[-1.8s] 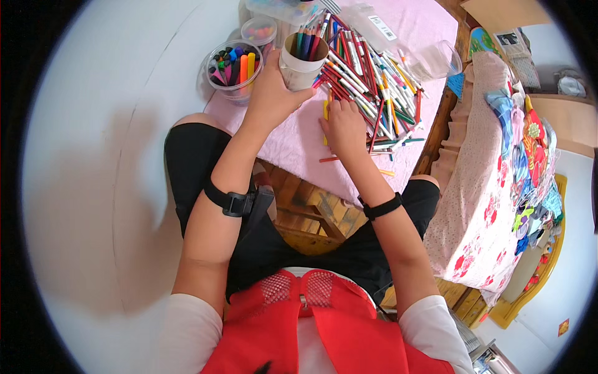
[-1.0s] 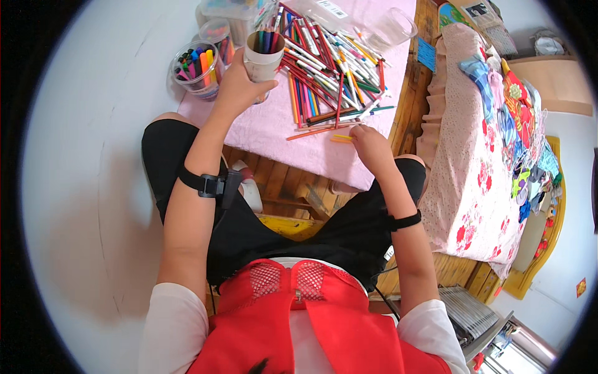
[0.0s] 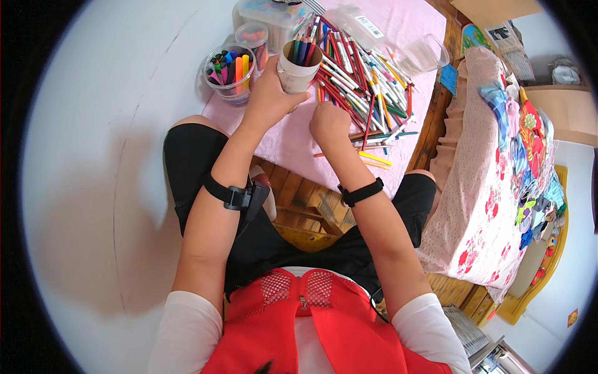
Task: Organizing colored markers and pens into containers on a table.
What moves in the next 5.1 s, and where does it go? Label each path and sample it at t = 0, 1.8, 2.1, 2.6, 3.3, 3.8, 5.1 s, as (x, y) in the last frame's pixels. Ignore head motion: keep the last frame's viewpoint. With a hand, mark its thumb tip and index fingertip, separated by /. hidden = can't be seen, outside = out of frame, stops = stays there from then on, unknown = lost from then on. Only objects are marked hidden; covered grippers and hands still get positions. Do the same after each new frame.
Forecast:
white cylindrical pencil holder: (300, 67) (298, 66) (292, 63) (285, 61) (294, 79) (303, 84) (303, 84)
bunch of red and orange pencils: (322, 96) (316, 46) stops
bunch of pink, red and blue pencils: hidden (308, 93) (306, 86) (303, 85) (321, 87) (327, 95) (333, 126)
left hand: (308, 92)/(289, 58) (310, 91)/(288, 55) (302, 88)/(280, 51) (301, 85)/(277, 54) (308, 101)/(284, 66) (332, 123)/(321, 98) (345, 138)/(352, 127)
right hand: (319, 113)/(324, 113) (331, 92)/(325, 84) (299, 107)/(297, 96) (277, 110)/(283, 96) (322, 106)/(323, 96) (328, 110)/(335, 106) (333, 131)/(334, 117)

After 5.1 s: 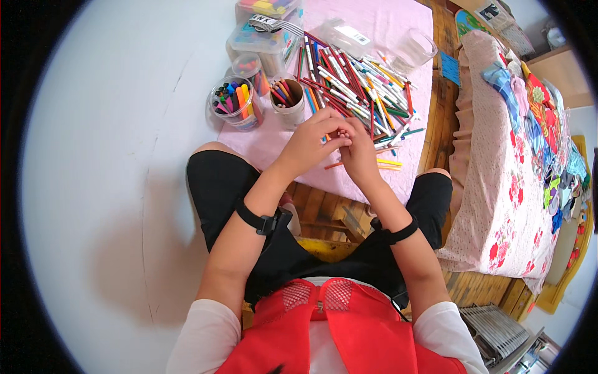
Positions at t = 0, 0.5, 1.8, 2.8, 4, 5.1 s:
bunch of pink, red and blue pencils: (334, 137) (294, 79) (292, 95) hidden hidden hidden
bunch of orange and blue pencils: hidden hidden (339, 106) (306, 131) (287, 94) hidden
left hand: (346, 146)/(350, 134) (295, 94)/(288, 85) (329, 130)/(322, 131) (300, 125)/(304, 115) (333, 128)/(327, 132) (333, 119)/(331, 120)
right hand: (336, 142)/(334, 128) (295, 100)/(295, 87) (333, 124)/(339, 120) (295, 118)/(286, 102) (342, 128)/(347, 123) (332, 127)/(337, 133)

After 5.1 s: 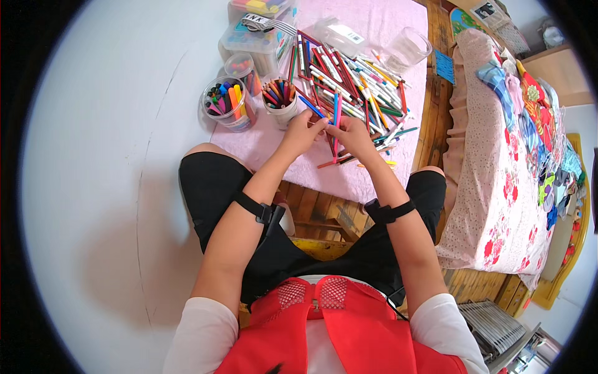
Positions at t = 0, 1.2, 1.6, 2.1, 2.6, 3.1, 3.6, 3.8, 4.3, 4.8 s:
bunch of pink and teal pencils: (337, 117) (359, 119) (346, 114) (348, 118) (279, 84) (279, 93) hidden hidden hidden hidden
blue pen: (312, 107) hidden (380, 166) stops
dark red pencil: hidden (338, 123) (327, 119) (319, 123) (318, 149) hidden hidden hidden hidden hidden
bunch of yellow and dark purple pencils: hidden hidden hidden hidden hidden (333, 132) (333, 132) (333, 132) (332, 114) (320, 105)
left hand: (326, 119)/(324, 120) (339, 129)/(339, 120) (325, 125)/(327, 115) (321, 124)/(319, 118) (325, 125)/(321, 117) (333, 119)/(330, 117) (325, 128)/(323, 125) (321, 132)/(321, 129) (315, 134)/(317, 132) (321, 116)/(328, 121)
right hand: (325, 127)/(330, 132) (348, 129)/(348, 122) (331, 122)/(333, 115) (335, 121)/(338, 118) (294, 87)/(301, 77) (339, 137)/(339, 134) (365, 119)/(365, 114) (354, 143)/(351, 137) (330, 124)/(343, 122) (320, 131)/(323, 142)

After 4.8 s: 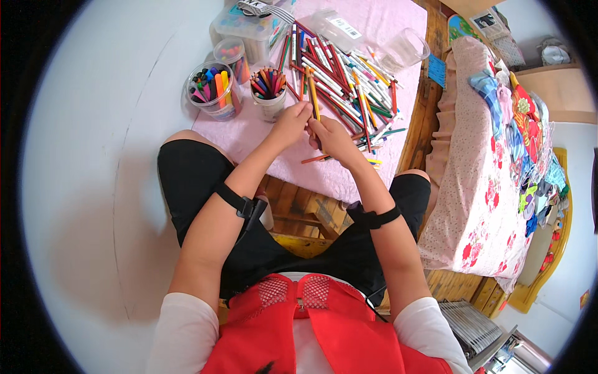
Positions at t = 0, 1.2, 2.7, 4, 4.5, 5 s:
bunch of yellow and dark purple pencils: (312, 98) (342, 111) (274, 81) (249, 97) hidden hidden
bunch of orange, green and purple pencils: hidden hidden hidden (304, 85) (297, 109) (297, 105)
left hand: (312, 110)/(318, 115) (321, 112)/(326, 103) (251, 75)/(252, 62) (316, 93)/(324, 99) (304, 106)/(311, 110) (306, 107)/(314, 111)
right hand: (309, 125)/(311, 136) (332, 115)/(327, 110) (276, 91)/(288, 73) (330, 103)/(330, 97) (321, 99)/(314, 87) (310, 97)/(316, 90)

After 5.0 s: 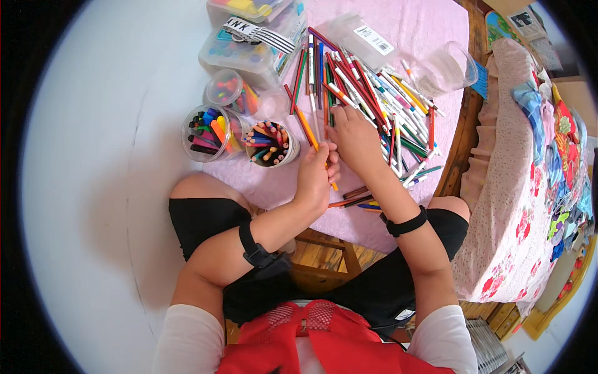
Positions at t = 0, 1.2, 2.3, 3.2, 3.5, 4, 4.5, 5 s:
bunch of orange, green and purple pencils: (313, 140) (325, 115) (342, 139) (353, 150) (288, 127) (272, 140) hidden hidden
bunch of green and brown pencils: hidden hidden hidden (287, 77) (287, 77) (287, 77) (310, 63) (326, 93)
left hand: (323, 142)/(332, 147) (343, 126)/(340, 129) (354, 146)/(353, 135) (283, 163)/(294, 91) (284, 158)/(297, 102) (269, 160)/(280, 123) (285, 170)/(291, 127) (293, 165)/(288, 121)
right hand: (329, 127)/(336, 117) (362, 104)/(358, 110) (345, 169)/(340, 132) (369, 131)/(335, 142) (258, 138)/(277, 127) (318, 112)/(315, 104) (305, 76)/(310, 66) (332, 85)/(327, 80)

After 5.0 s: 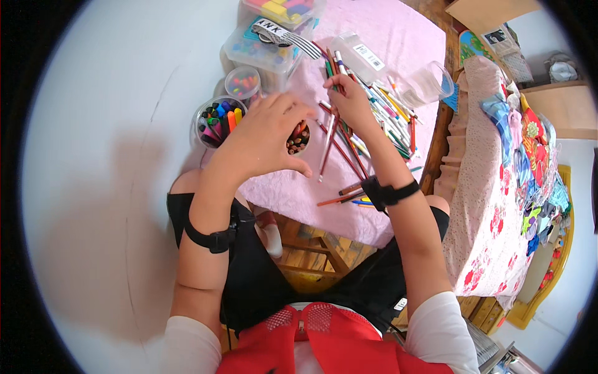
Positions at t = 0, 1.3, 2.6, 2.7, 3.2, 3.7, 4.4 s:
bunch of green and brown pencils: (334, 98) (350, 145) (357, 142) (358, 139) (364, 153) (364, 167) (368, 160)
blue pen: hidden (325, 121) hidden hidden (350, 149) (374, 196) (390, 197)
left hand: (305, 157)/(307, 117) (337, 126)/(342, 129) (353, 146)/(353, 134) (353, 142)/(353, 136) (351, 121)/(359, 128) (353, 131)/(354, 139) (362, 139)/(373, 132)
right hand: (331, 94)/(327, 89) (335, 152)/(342, 142) (342, 152)/(345, 132) (338, 154)/(341, 133) (349, 161)/(349, 161) (387, 201)/(388, 194) (349, 167)/(347, 164)

